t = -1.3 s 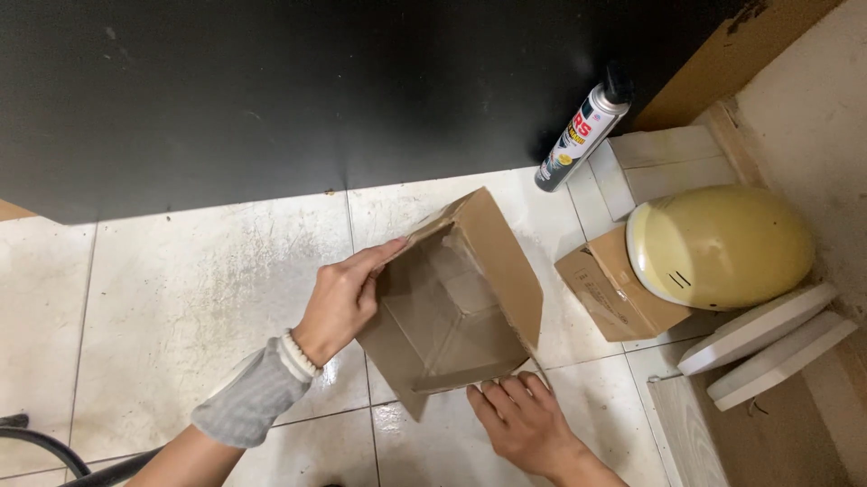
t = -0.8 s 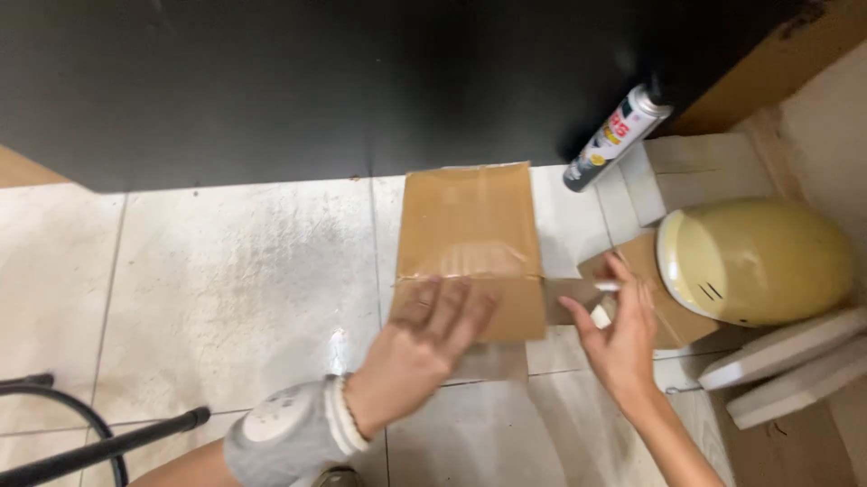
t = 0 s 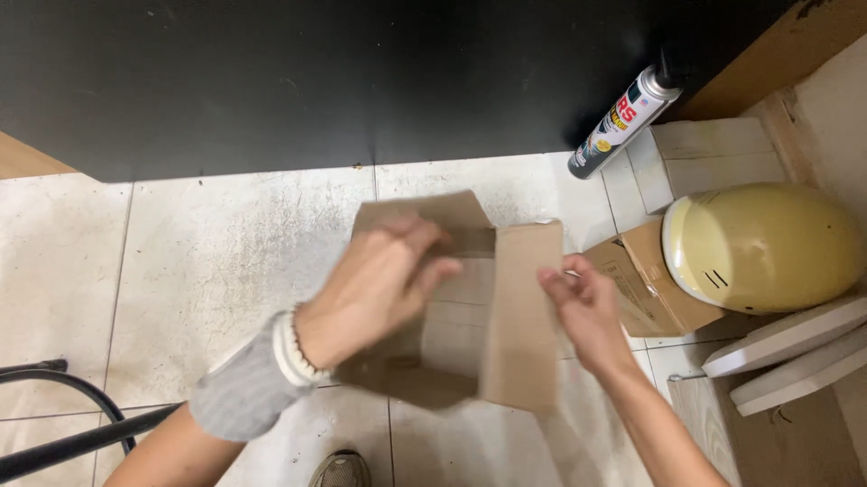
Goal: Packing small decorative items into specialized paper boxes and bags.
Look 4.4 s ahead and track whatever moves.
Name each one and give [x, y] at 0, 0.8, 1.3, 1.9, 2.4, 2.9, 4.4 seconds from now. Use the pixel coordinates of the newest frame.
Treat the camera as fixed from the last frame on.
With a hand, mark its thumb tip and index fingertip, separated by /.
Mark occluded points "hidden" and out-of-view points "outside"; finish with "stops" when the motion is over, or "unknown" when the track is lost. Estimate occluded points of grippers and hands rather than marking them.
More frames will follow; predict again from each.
open brown cardboard box: [454, 304] [421, 287] [428, 289] stops
left hand: [452, 265]/[444, 237] [496, 311]/[491, 280] [510, 306]/[495, 274] [506, 254]/[504, 254] [508, 252]/[503, 255] [509, 250]/[504, 254] [501, 253]/[501, 258]
right hand: [544, 270]/[542, 274] [507, 278]/[497, 284] [520, 258]/[513, 261] [515, 258]/[508, 265] [515, 265]/[504, 261] [514, 248]/[507, 251] [507, 256]/[506, 267]

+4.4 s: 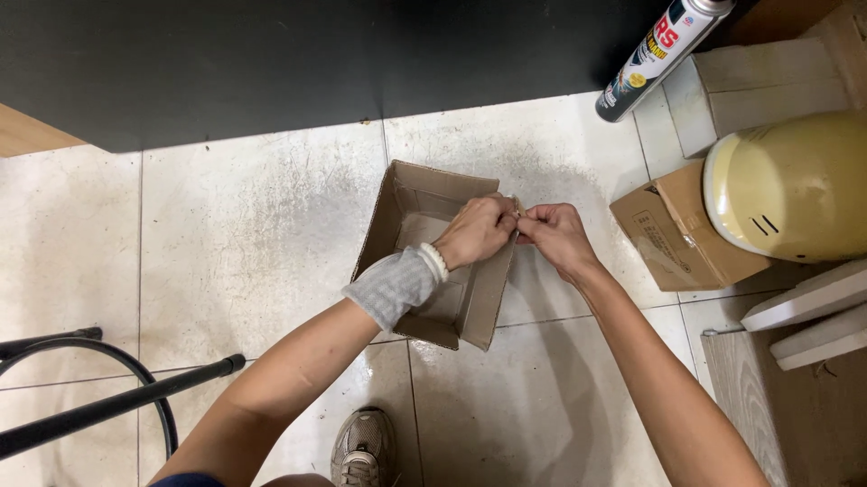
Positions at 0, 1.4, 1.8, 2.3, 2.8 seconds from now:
white paper label strip: hidden [500, 265] [528, 272] [505, 230] [499, 235]
left hand: [508, 218]/[509, 223] [501, 207]/[505, 207] [480, 183]/[479, 197] [495, 198]/[480, 230] [491, 209]/[473, 236]
right hand: [516, 221]/[515, 232] [513, 217]/[506, 219] [560, 238]/[545, 257] [499, 218]/[483, 216] [490, 217]/[495, 221]

